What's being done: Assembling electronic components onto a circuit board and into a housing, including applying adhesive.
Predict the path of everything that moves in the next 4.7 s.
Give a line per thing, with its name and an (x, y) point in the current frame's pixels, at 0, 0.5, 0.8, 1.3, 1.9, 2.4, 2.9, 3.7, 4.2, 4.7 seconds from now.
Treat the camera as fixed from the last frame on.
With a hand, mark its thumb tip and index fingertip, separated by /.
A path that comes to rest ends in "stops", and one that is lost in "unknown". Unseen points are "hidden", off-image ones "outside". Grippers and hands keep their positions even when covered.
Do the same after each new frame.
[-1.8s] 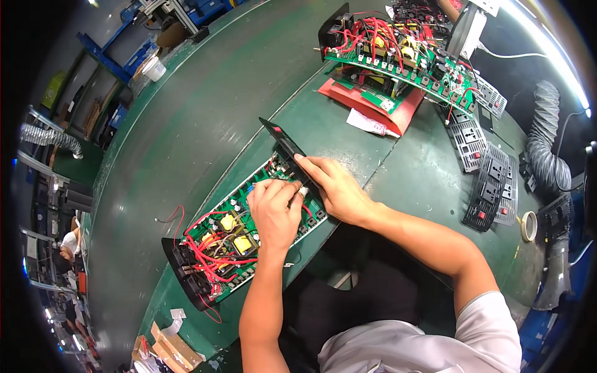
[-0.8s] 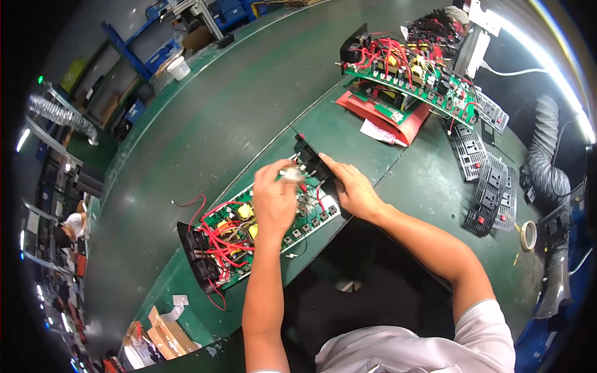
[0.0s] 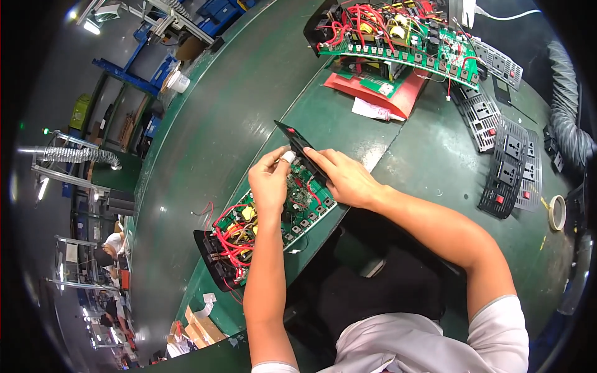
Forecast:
green circuit board assembly with red wires: (259, 222) (259, 221) (275, 218) (277, 215) (279, 216) (270, 217) (264, 218) stops
left hand: (289, 157)/(285, 147) (285, 162)/(284, 153) (283, 166)/(282, 157) (290, 165)/(290, 159) (289, 163)/(290, 157) (272, 164)/(270, 146) (138, 227)/(128, 209) (280, 211)/(291, 177) (288, 199)/(292, 191) (329, 211)/(334, 187)
right hand: (332, 180)/(309, 150) (334, 179)/(311, 149) (334, 179)/(309, 150) (332, 177)/(308, 149) (332, 177)/(310, 148) (333, 181)/(312, 148) (340, 178)/(323, 139) (303, 208)/(304, 208) (326, 212)/(328, 207) (330, 203)/(332, 199)

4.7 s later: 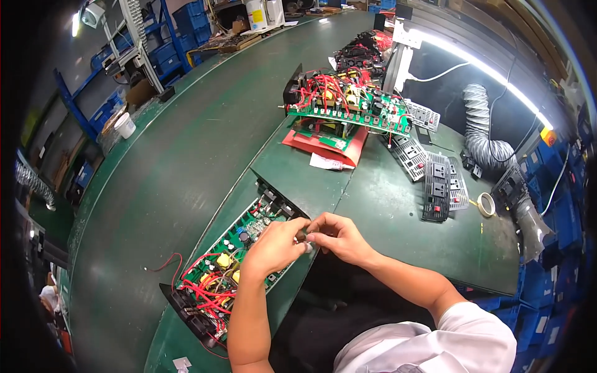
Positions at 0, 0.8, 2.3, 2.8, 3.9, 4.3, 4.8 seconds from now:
black socket end panel: (280, 198) (280, 198) (256, 195) (256, 196) (261, 194) (254, 188) (257, 187)
left hand: (307, 245)/(307, 226) (308, 242)/(309, 233) (240, 213)/(236, 205) (243, 209)/(239, 203) (238, 225)/(231, 204) (252, 222)/(239, 196) (251, 220)/(249, 210)
right hand: (309, 237)/(308, 235) (317, 228)/(320, 235) (267, 203)/(251, 189) (268, 203)/(251, 190) (264, 206)/(253, 188) (255, 216)/(256, 208) (258, 211)/(260, 210)

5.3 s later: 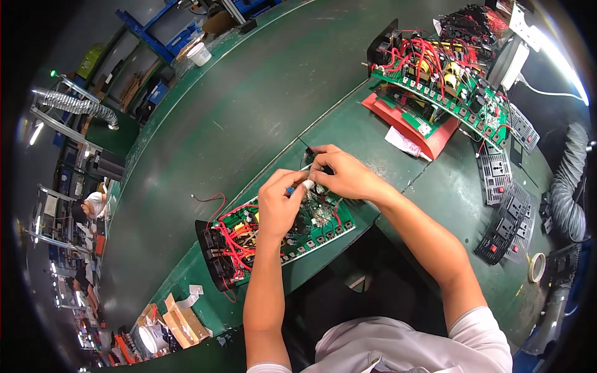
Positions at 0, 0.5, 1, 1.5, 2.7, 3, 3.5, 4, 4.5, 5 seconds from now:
black socket end panel: (312, 156) (320, 160) (315, 159) hidden (321, 168) stops
thin red fan wire with white plug: (220, 196) (220, 196) (220, 196) (220, 196) (190, 199) (148, 202) (156, 250) (158, 247) (133, 249) (238, 211)
thin red fan wire with white plug: (229, 297) (229, 297) (229, 297) (229, 297) (229, 297) (229, 297) (213, 290) (241, 272) (280, 245) (343, 237)
left hand: (304, 187)/(305, 175) (297, 163)/(296, 155) (296, 164)/(296, 156) (295, 166)/(294, 157) (122, 253)/(113, 234) (163, 224)/(162, 207) (141, 262)/(139, 245) (145, 257)/(143, 242) (175, 249)/(169, 222) (324, 247)/(328, 242)
right hand: (313, 178)/(315, 175) (323, 171)/(319, 142) (325, 170)/(313, 148) (318, 181)/(308, 154) (207, 214)/(203, 200) (176, 227)/(173, 225) (229, 292)/(225, 285) (240, 293)/(238, 285) (276, 246)/(284, 248) (350, 240)/(346, 239)

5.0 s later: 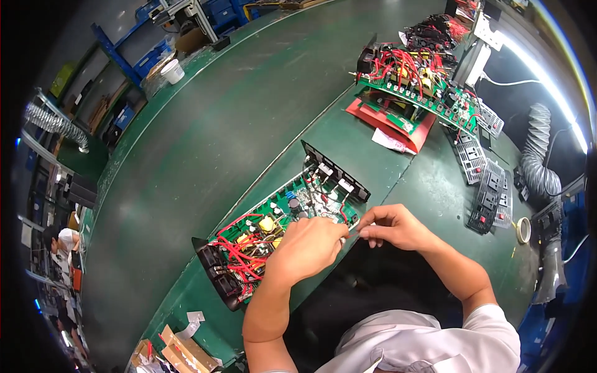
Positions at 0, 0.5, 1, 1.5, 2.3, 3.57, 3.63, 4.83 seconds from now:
thin red fan wire with white plug: (244, 217) (256, 218) (295, 217) (265, 214) (226, 233) (231, 223) (237, 219) hidden
thin red fan wire with white plug: (353, 229) (351, 247) (316, 195) (306, 183) hidden (290, 202) (294, 201) hidden
left hand: (336, 242)/(338, 237) (333, 240)/(345, 200) (289, 202)/(288, 193) (272, 201)/(270, 191) (303, 213)/(304, 198) (301, 214)/(292, 188) (297, 214)/(286, 188) (317, 202)/(307, 193)
right hand: (362, 230)/(356, 231) (361, 234)/(359, 236) (308, 192)/(303, 187) (323, 203)/(317, 195) (344, 210)/(342, 208) (301, 194)/(305, 199) (297, 196)/(299, 199) unknown

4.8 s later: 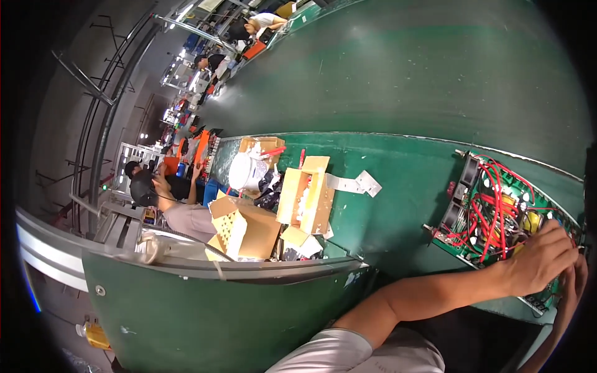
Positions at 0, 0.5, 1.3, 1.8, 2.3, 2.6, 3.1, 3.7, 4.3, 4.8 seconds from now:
thin red fan wire with white plug: hidden hidden hidden (521, 182) (523, 182) (524, 185) (524, 184) (538, 204) (554, 209) (552, 206)
left hand: (562, 272)/(568, 254) (562, 273)/(561, 265) (549, 240)/(568, 230) (552, 225)/(560, 213) (554, 225)/(560, 215) (554, 229)/(562, 219) (554, 229)/(562, 221) (549, 254)/(559, 249) (551, 250)/(567, 232) (548, 251)/(562, 227)

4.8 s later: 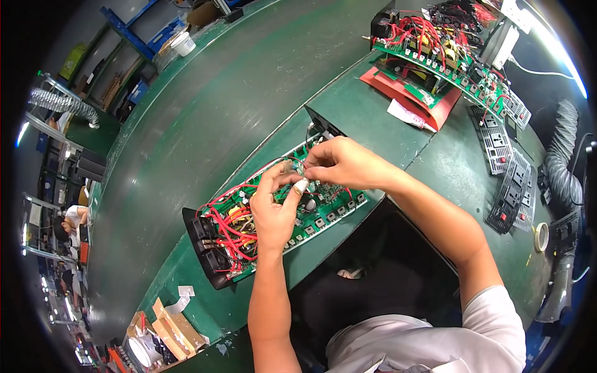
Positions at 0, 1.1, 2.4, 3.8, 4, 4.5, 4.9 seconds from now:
white and pink adhesive tube: (408, 116) (408, 116) (397, 108) (348, 169) (348, 170) (347, 183) (348, 184)
thin red fan wire with white plug: (261, 170) (292, 189) (298, 185) (240, 187) stops
left hand: (299, 185)/(286, 163) (269, 172)/(270, 180) (285, 175)/(284, 173) (300, 191)/(297, 181) stops
right hand: (308, 174)/(311, 172) (328, 194)/(325, 189) (411, 123)/(411, 115) (342, 163)/(334, 166) (338, 169)/(337, 172) (339, 185)/(333, 178) (339, 184)/(333, 178)

